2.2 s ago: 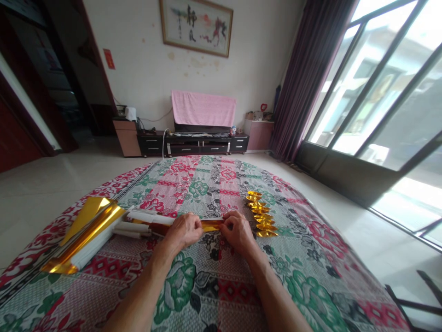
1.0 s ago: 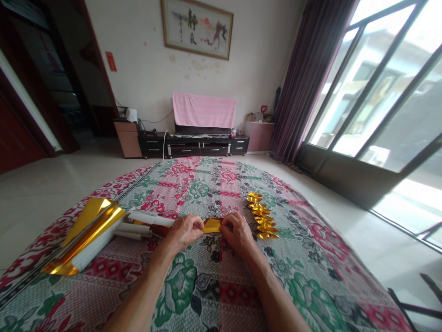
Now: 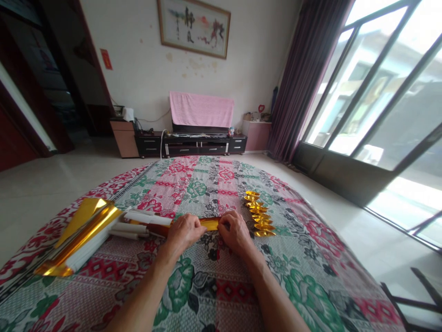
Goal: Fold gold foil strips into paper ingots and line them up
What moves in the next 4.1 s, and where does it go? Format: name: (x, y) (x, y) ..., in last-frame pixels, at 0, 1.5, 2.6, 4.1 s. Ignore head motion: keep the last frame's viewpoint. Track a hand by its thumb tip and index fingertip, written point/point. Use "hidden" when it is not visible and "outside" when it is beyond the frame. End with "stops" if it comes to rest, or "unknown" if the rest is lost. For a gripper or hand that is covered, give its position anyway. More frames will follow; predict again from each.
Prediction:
left hand: (204, 227)/(198, 232) (202, 226)/(198, 231) (195, 229)/(199, 226) (205, 221)/(210, 223)
right hand: (222, 224)/(220, 226) (217, 225)/(220, 224) (220, 225)/(217, 225) (224, 227)/(218, 207)

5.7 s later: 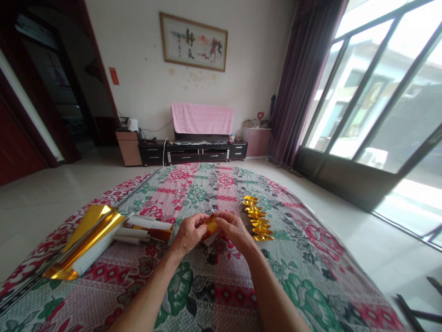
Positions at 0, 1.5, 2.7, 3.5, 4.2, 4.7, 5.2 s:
gold foil strip with white backing: (211, 229) (216, 231) (216, 233) (218, 232) (209, 237) (208, 240) (208, 241)
left hand: (208, 226)/(212, 219) (209, 225)/(217, 220) (212, 225)/(220, 221) (211, 228)/(218, 221) (211, 222)/(214, 228) (212, 225)/(206, 233) (213, 226)/(209, 234)
right hand: (216, 220)/(212, 217) (217, 221)/(214, 226) (218, 223)/(215, 227) (218, 221)/(216, 227) (215, 222)/(216, 230) stops

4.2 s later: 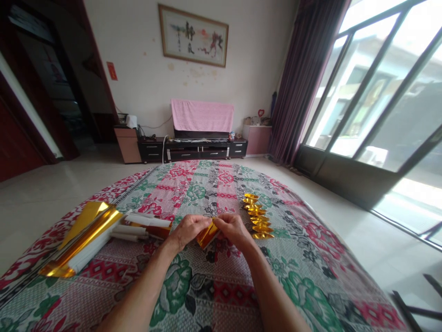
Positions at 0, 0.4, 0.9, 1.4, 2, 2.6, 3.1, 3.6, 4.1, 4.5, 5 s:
gold foil strip with white backing: (208, 234) (207, 238) (207, 238) (210, 235) (211, 235) (211, 236) (208, 238) (206, 240) (207, 243) stops
left hand: (210, 219)/(214, 226) (212, 223)/(205, 230) (212, 224)/(208, 231) (213, 224)/(207, 232) (212, 226)/(206, 235) (211, 227)/(206, 235) (211, 226)/(207, 233) (211, 226)/(207, 233) (211, 228)/(209, 233) stops
right hand: (215, 220)/(216, 228) (214, 223)/(216, 230) (214, 223)/(215, 230) (215, 221)/(216, 229) (217, 222)/(218, 229) (217, 222)/(216, 229) (214, 223)/(216, 231) (212, 229)/(213, 233) stops

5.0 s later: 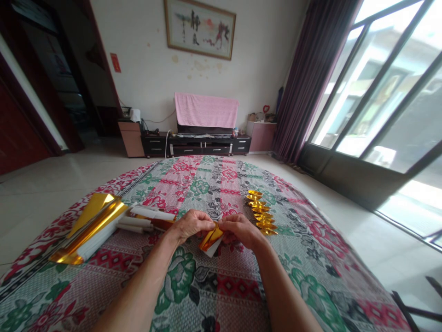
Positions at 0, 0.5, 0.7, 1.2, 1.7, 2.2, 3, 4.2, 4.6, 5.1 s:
gold foil strip with white backing: (212, 238) (211, 239) (211, 239) (212, 240) (217, 231) (218, 230) (220, 225) (214, 220) (216, 220) (219, 217)
left hand: (215, 225)/(213, 228) (216, 224)/(212, 228) (215, 223)/(212, 227) (216, 222)/(212, 227) (216, 223)/(211, 231) (215, 224)/(213, 230) (212, 231)/(215, 225) (212, 219)/(212, 214) (216, 219)/(217, 214) (216, 217)/(216, 210)
right hand: (218, 223)/(219, 230) (218, 223)/(218, 230) (216, 223)/(218, 230) (215, 224)/(216, 230) (221, 216)/(224, 224) (223, 215)/(224, 222) (225, 212)/(225, 219) (223, 212)/(216, 212) (220, 218)/(214, 214) (219, 218)/(214, 215)

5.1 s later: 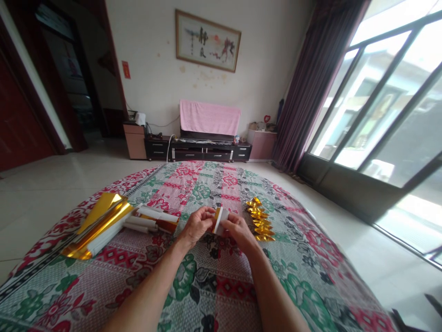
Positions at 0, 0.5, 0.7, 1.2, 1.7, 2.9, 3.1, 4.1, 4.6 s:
left hand: (217, 220)/(217, 214) (216, 214)/(219, 219) (218, 219)/(217, 219) (214, 217)/(214, 214) (216, 220)/(216, 211) (211, 215)/(206, 220) (211, 215)/(207, 220) (214, 217)/(216, 215) (216, 221)/(219, 216)
right hand: (220, 221)/(216, 219) (219, 221)/(218, 222) (218, 222)/(218, 222) (220, 222)/(218, 220) (219, 219)/(221, 210) (218, 218)/(218, 217) stops

